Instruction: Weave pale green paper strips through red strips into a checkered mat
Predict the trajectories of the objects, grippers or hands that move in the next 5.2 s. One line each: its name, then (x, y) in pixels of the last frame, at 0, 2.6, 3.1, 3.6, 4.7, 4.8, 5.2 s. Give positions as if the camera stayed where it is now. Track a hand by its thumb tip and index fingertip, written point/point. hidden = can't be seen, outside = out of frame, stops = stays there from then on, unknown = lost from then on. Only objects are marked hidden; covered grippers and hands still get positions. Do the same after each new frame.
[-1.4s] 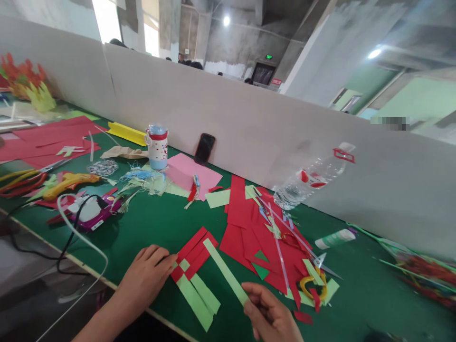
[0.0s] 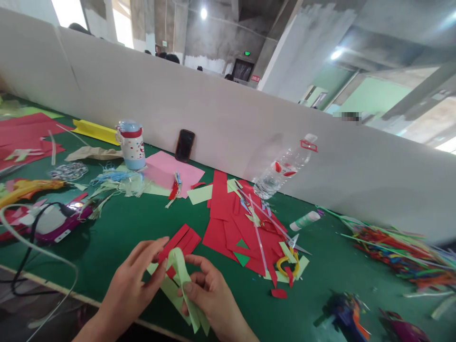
pale green folded paper strip: (184, 278) (189, 283) (184, 269) (200, 303) (167, 316) (168, 301) (205, 236)
right hand: (181, 281)/(183, 261) (209, 239)/(210, 248) (180, 283)/(169, 270) (190, 281)/(180, 304) (171, 326)/outside (178, 314)/(179, 334) (211, 240)/(210, 251)

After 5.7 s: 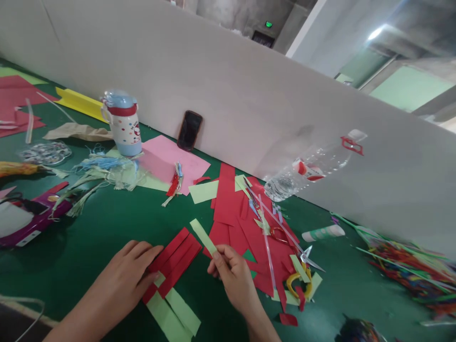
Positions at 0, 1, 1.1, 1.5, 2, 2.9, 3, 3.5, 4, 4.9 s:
pale green folded paper strip: (207, 242) (206, 241) (201, 247) (204, 233) (192, 261) (190, 270) (190, 272) (191, 269) (193, 265) (217, 247)
left hand: (155, 267)/(162, 249) (156, 262)/(157, 264) (156, 262)/(157, 265) (158, 263)/(157, 265) (157, 263)/(158, 262) (144, 318)/(161, 290) (145, 320)/(161, 292) (149, 275)/(161, 259) (156, 261)/(159, 265) (155, 263)/(157, 269)
right hand: (213, 248)/(208, 257) (209, 246)/(205, 246) (206, 249)/(202, 248) (212, 237)/(211, 248) (196, 257)/(192, 257) (195, 263)/(190, 263) (195, 265)/(190, 266) (195, 264)/(190, 268) (195, 259)/(193, 266) (221, 241)/(219, 244)

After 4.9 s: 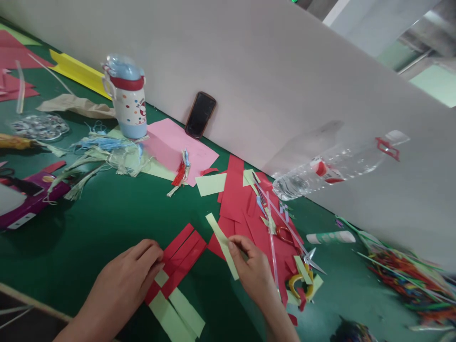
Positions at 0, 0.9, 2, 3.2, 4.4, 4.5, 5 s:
pale green folded paper strip: (224, 245) (226, 236) (217, 225) (215, 252) (202, 260) (201, 257) (189, 265)
left hand: (160, 257)/(161, 262) (153, 261)/(160, 264) (140, 261)/(163, 256) (159, 257)/(162, 259) (160, 253)/(162, 256) (160, 254)/(162, 256) (147, 268)/(153, 263)
right hand: (229, 240)/(226, 242) (189, 228)/(188, 230) (218, 226)/(217, 226) (212, 237)/(216, 243) (202, 252)/(207, 257) (202, 249)/(205, 255) (190, 254)/(187, 260)

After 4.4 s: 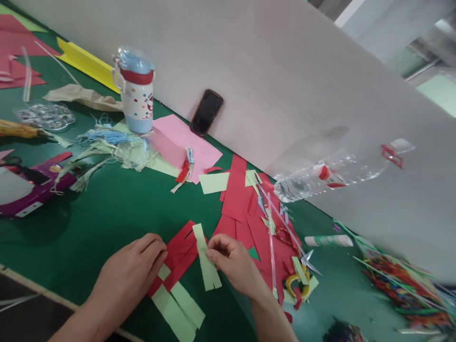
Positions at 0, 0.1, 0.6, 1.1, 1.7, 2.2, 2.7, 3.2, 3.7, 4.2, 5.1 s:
pale green folded paper strip: (204, 256) (204, 254) (192, 261) (185, 271) (185, 277) (183, 278) (188, 285) (189, 287) (179, 252) (172, 246) (176, 246)
left hand: (164, 248)/(165, 251) (164, 249)/(165, 251) (152, 262)/(156, 256) (134, 293)/(160, 280) (139, 287)/(165, 271) (142, 281)/(165, 262) (146, 273)/(158, 276) (164, 263)/(178, 254) (170, 253)/(172, 254) (169, 253)/(169, 259) (174, 254)/(172, 258)
right hand: (205, 249)/(210, 253) (206, 246)/(208, 252) (193, 250)/(190, 256) (187, 259)/(185, 265) (188, 270)/(184, 267) (188, 280)/(185, 273) (188, 279)/(187, 269) (187, 281)/(187, 269) (200, 236)/(197, 233) (195, 234)/(198, 233) (189, 303)/(186, 317)

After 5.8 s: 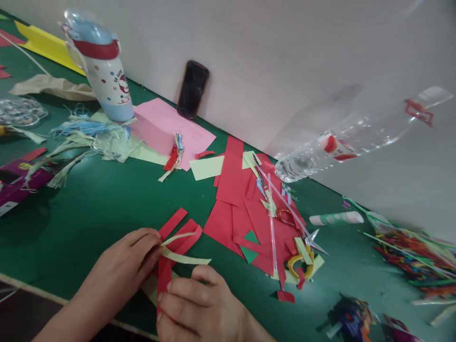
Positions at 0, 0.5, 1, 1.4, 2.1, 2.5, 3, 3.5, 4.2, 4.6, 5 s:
pale green folded paper strip: (173, 251) (165, 238) (176, 243) (179, 241) (179, 243) (178, 245) (176, 247) (152, 246) (178, 274) (180, 269) (181, 273)
left hand: (161, 246)/(163, 243) (156, 250)/(163, 247) (161, 244)/(162, 248) (162, 241)/(160, 250) (161, 244)/(161, 252) (162, 245)/(162, 247) (160, 246)/(162, 249) (160, 249)/(163, 245) (156, 252)/(165, 252) stops
right hand: (165, 311)/(164, 324) (184, 257)/(176, 260) (189, 239)/(186, 229) (181, 264)/(181, 252) (189, 254)/(179, 242) (187, 250)/(182, 245) (187, 255)/(188, 234) (175, 268)/(170, 261) (179, 280)/(171, 260) (179, 284)/(170, 257) (178, 270)/(170, 251)

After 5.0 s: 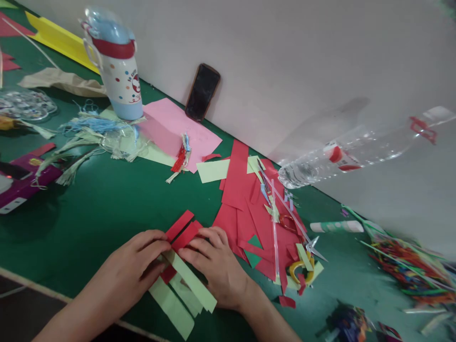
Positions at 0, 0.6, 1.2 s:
pale green folded paper strip: (188, 276) (186, 271) (174, 253)
left hand: (163, 257)/(172, 250) (164, 244)/(161, 253) (159, 250)/(171, 252)
right hand: (186, 273)/(178, 254) (181, 281)/(177, 258) (187, 286)/(174, 282)

